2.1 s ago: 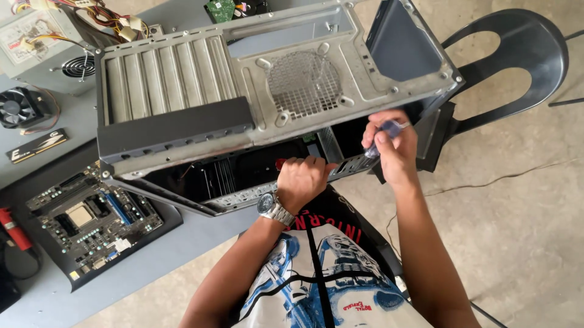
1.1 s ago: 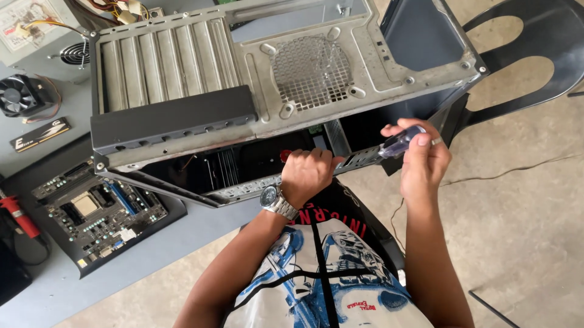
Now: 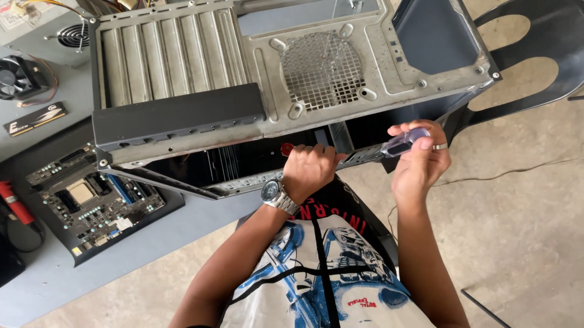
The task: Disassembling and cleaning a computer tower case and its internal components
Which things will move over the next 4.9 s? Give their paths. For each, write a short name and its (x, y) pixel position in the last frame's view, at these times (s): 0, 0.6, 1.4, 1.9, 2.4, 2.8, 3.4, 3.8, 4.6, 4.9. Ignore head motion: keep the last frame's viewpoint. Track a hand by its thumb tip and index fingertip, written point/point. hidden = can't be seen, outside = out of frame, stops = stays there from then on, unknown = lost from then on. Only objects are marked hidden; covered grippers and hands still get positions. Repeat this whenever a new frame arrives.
gray metal computer tower case: (279, 84) (279, 85) (280, 85) (283, 90) (270, 107) (268, 109) (266, 102) (268, 98) (266, 108) (266, 108)
screwdriver with translucent purple handle: (401, 143) (400, 136) (408, 152) (408, 146) (395, 145) (386, 141) (396, 140) (397, 147) (394, 173) (389, 166)
left hand: (344, 155)/(326, 159) (343, 154)/(326, 159) (344, 152)/(327, 157) (344, 146)/(329, 148) (295, 143)/(296, 141) (360, 130)/(351, 125) (374, 141)/(383, 119) (372, 150)/(376, 130) (346, 165)/(346, 157) (331, 153)/(331, 137)
right hand: (428, 140)/(417, 127) (434, 130)/(413, 117) (420, 148)/(419, 134) (451, 153)/(422, 129) (371, 140)/(400, 123) (401, 140)/(388, 134) (410, 144)/(412, 129) (385, 153)/(397, 136) (382, 183)/(394, 177) (384, 176)/(398, 163)

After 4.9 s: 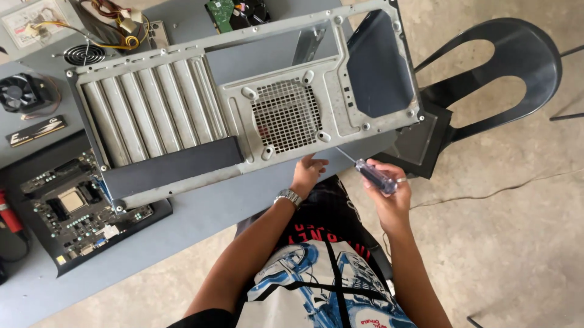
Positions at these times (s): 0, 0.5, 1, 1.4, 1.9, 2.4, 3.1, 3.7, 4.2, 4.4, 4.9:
screwdriver with translucent purple handle: (370, 173) (387, 161) (411, 145) (403, 149) (402, 152) (379, 163) (370, 170) (354, 187) (343, 194) stops
left hand: (320, 167)/(320, 152) (332, 168)/(327, 154) (329, 167)/(325, 163) (321, 164)/(322, 165) (322, 158)/(324, 165) (322, 158)/(326, 164) (327, 164)/(330, 168) (339, 183)/(333, 166) (344, 169)/(340, 164) stops
right hand: (366, 182)/(378, 170) (384, 165)/(400, 154) (423, 138)/(424, 142) (404, 149)/(419, 141) (400, 152)/(413, 144) (375, 167)/(392, 157) (363, 175)/(379, 165) (347, 195)/(356, 184) (339, 208)/(341, 194) stops

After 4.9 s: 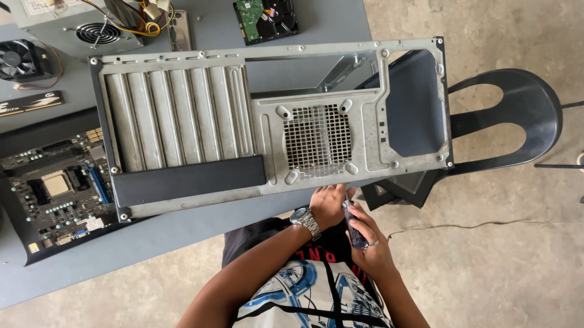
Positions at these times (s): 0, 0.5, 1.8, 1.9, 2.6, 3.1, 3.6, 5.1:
gray metal computer tower case: (276, 131) (276, 131) (281, 125) (278, 128) (265, 120) (270, 114) (266, 107) (297, 117)
screwdriver with translucent purple handle: (353, 221) (359, 218) (375, 196) (386, 192) (387, 177) (381, 175) (370, 168) (345, 190)
left hand: (352, 191)/(345, 188) (355, 191)/(347, 188) (348, 176)/(342, 180) (352, 175)/(343, 178) (338, 149)/(360, 154) (357, 160)/(362, 151) (358, 161)/(349, 158) (280, 192)/(291, 193)
right hand: (347, 234)/(350, 222) (353, 230)/(361, 217) (365, 201)/(390, 192) (368, 189)/(395, 177) (375, 177)/(383, 167) (372, 179)/(386, 168) (366, 178)/(380, 158) (349, 199)/(352, 175)

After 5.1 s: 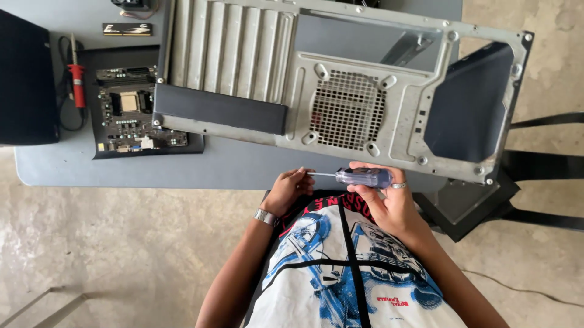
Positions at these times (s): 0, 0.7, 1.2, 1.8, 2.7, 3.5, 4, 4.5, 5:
screwdriver with translucent purple handle: (358, 177) (348, 165) (334, 166) (335, 167) (327, 157) (326, 155) (316, 162) (306, 162) (320, 156)
left hand: (303, 167)/(314, 172) (297, 163)/(297, 163) (295, 165)/(292, 156) (307, 159)/(313, 150) (301, 158)/(308, 141) (320, 153)/(318, 142) (319, 156)/(316, 148) (316, 155)/(313, 146) (316, 152)/(316, 142)
right hand: (358, 187)/(370, 165) (351, 174)/(356, 158) (327, 177)/(337, 157) (328, 175)/(335, 156) (325, 166)/(329, 145) (323, 165)/(328, 144) (313, 175)/(305, 151) (310, 167)/(301, 159) (300, 165)/(318, 151)

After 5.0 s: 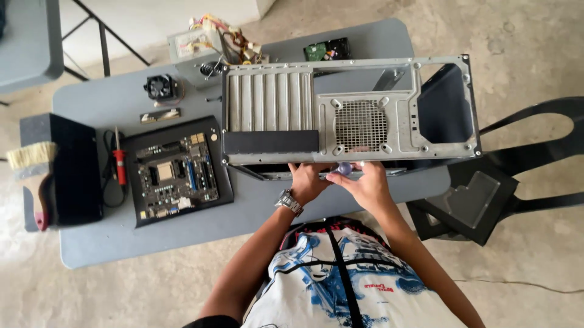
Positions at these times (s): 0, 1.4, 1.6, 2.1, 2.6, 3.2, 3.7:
screwdriver with translucent purple handle: (343, 169) (334, 183) (336, 178) (335, 174) (335, 176) (337, 177) (372, 183)
left hand: (334, 174)/(332, 166) (339, 183)/(327, 175) (335, 179)/(330, 176) (329, 177)/(331, 171) (328, 177)/(332, 171) (331, 177)/(330, 175) (305, 196)/(304, 192)
right hand: (329, 179)/(341, 165) (324, 193)/(333, 169) (324, 183)/(333, 164) (319, 178)/(330, 163) (318, 179)/(331, 165) (319, 182)/(333, 168) (364, 182)/(368, 175)

